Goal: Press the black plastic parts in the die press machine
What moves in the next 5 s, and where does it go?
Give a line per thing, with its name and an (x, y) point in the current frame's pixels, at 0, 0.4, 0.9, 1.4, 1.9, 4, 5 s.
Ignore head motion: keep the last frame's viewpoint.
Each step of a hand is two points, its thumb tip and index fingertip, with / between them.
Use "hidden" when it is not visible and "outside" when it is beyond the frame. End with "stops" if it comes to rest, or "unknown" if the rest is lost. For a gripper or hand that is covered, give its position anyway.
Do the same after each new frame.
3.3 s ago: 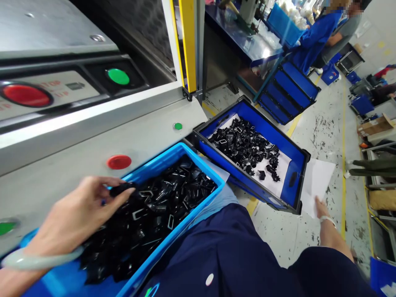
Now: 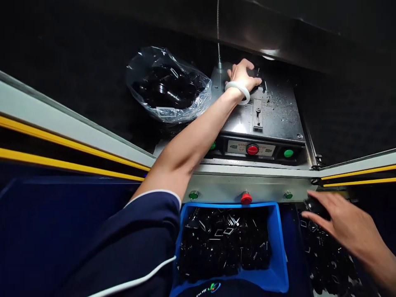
black plastic part: hidden (255, 90) (255, 90) (255, 90) (255, 90) (255, 90) (298, 169)
black plastic part: hidden hidden hidden hidden hidden (237, 197) (251, 121)
right hand: (304, 210)/(305, 189) (290, 197)/(290, 194) (290, 194)/(293, 193) (277, 213)/(275, 207) (266, 233)/(260, 228) (240, 193)/(242, 191) (289, 171)/(294, 156)

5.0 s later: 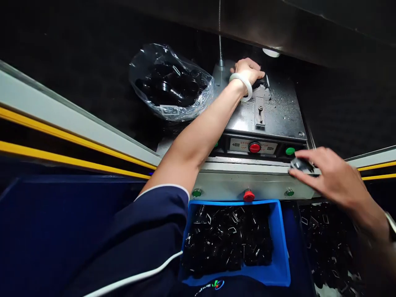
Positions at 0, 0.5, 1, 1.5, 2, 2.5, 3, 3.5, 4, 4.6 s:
black plastic part: (254, 118) (259, 86) (259, 86) (259, 86) (259, 86) (259, 86) (259, 86) (259, 80) hidden hidden
black plastic part: hidden hidden hidden hidden (252, 210) (249, 213) (249, 196) (241, 88) (255, 79) hidden
right hand: (292, 168)/(297, 154) (293, 195)/(291, 192) (289, 196)/(286, 193) (268, 218)/(264, 216) (266, 213)/(264, 213) (264, 222)/(250, 216) (268, 201)/(253, 198) (253, 73)/(268, 72) (313, 213)/(318, 198) (293, 192)/(293, 191)

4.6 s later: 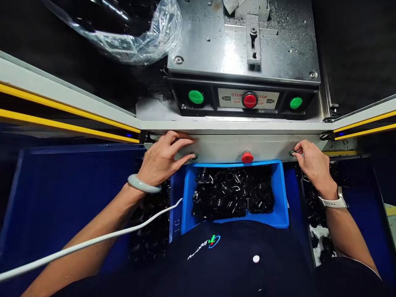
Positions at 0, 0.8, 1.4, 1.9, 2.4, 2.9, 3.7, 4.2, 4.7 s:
black plastic part: hidden hidden hidden hidden hidden outside (335, 156) hidden hidden
black plastic part: hidden hidden hidden (240, 162) (243, 162) (235, 122) (244, 40) outside hidden
left hand: (194, 152)/(195, 142) (194, 151)/(203, 142) (247, 181)/(246, 187) (234, 164)/(230, 164) (235, 161)/(232, 156) (233, 121)/(231, 118) unknown
right hand: (296, 152)/(296, 151) (297, 151)/(293, 149) (270, 181)/(263, 179) (268, 176)/(265, 174) (257, 167)/(259, 162) (255, 109)/(255, 107) (316, 154)/(320, 138) (296, 152)/(293, 150) (290, 155)/(285, 154)

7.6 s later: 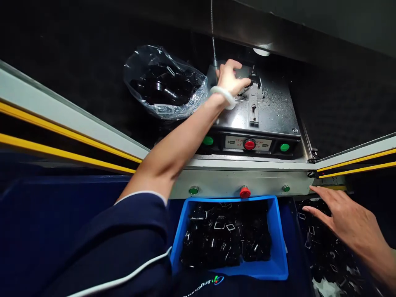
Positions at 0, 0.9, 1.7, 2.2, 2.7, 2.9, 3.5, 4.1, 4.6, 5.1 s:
black plastic part: hidden hidden hidden (225, 204) (236, 188) (238, 176) (231, 82) (250, 82) (250, 82) hidden
right hand: (308, 206)/(310, 187) (284, 191)/(282, 187) (253, 221)/(253, 224) (261, 208)/(260, 204) (239, 199)/(239, 195) (242, 185)/(242, 182) (244, 64)/(257, 68) (292, 199)/(291, 186) (288, 187)/(286, 186) (275, 197)/(273, 193)

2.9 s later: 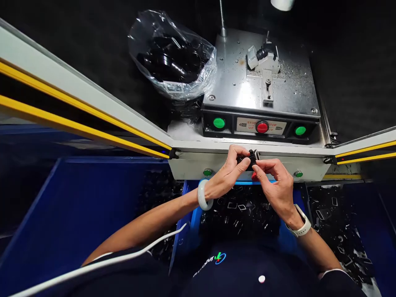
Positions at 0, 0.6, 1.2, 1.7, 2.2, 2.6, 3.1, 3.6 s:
black plastic part: (251, 158) (243, 52) (264, 53) (264, 53) hidden hidden hidden hidden
left hand: (247, 159)/(247, 156) (246, 39)/(238, 46) (255, 72)/(249, 65) (207, 171)/(212, 161) (232, 192)/(235, 189) (232, 201)/(237, 198) (240, 198)/(243, 191) (248, 196)/(252, 196)
right hand: (256, 168)/(255, 165) (259, 27)/(274, 32) (307, 184)/(305, 171) (300, 173)/(299, 172) (287, 182)/(284, 178) (271, 202)/(265, 201) (274, 199)/(264, 193) (259, 204)/(245, 201)

